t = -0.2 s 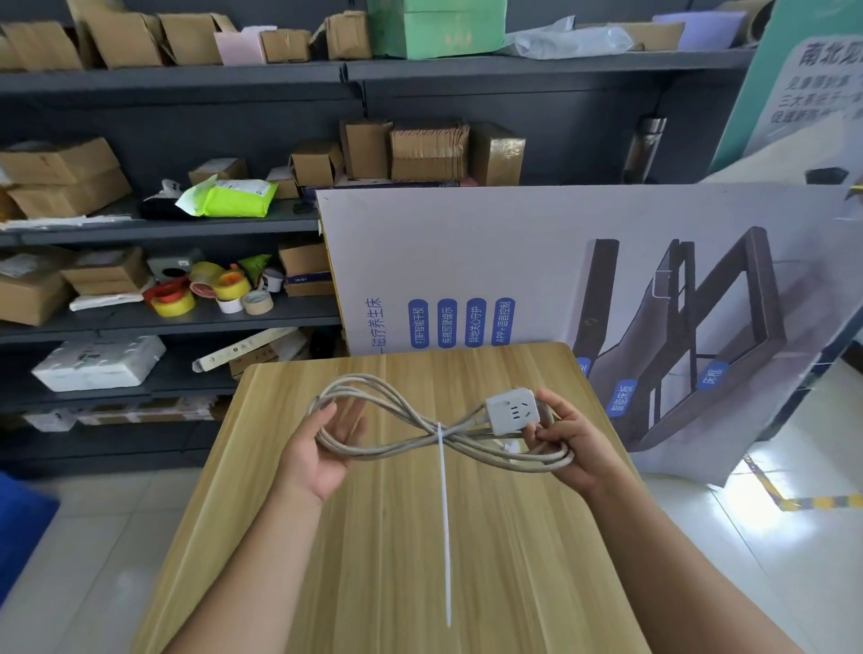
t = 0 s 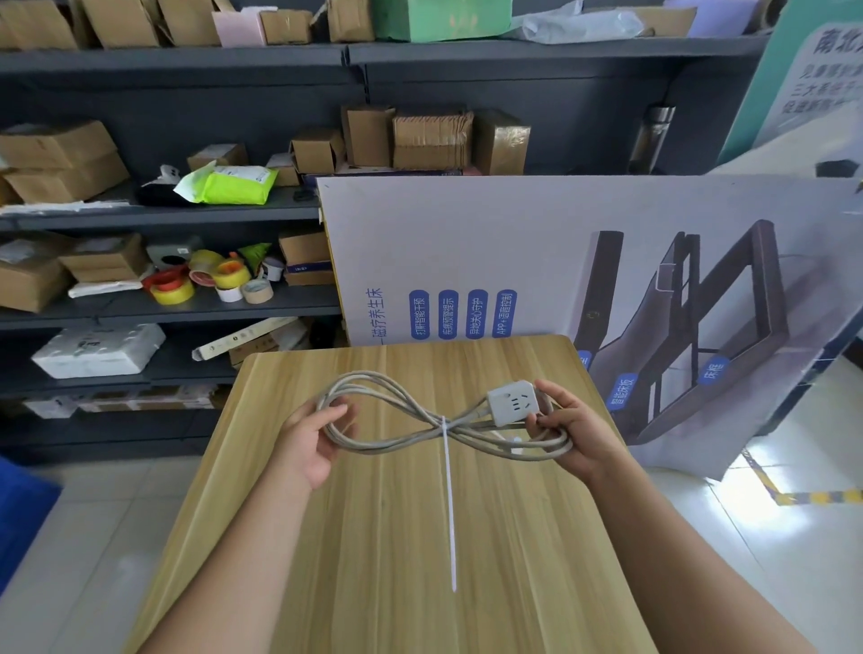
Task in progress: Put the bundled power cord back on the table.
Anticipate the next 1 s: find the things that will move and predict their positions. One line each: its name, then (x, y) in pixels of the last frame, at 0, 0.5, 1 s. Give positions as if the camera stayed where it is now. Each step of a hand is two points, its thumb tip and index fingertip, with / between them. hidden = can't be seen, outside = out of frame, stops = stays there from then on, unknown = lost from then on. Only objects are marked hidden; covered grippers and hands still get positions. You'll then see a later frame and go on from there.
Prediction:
bundled gray power cord with socket and white zip tie: (444, 426) (434, 497) (430, 539)
left hand: (345, 414)/(344, 397) (352, 489)/(350, 474) (359, 528)/(348, 509)
right hand: (537, 427)/(533, 390) (512, 484)/(503, 463) (504, 523)/(491, 509)

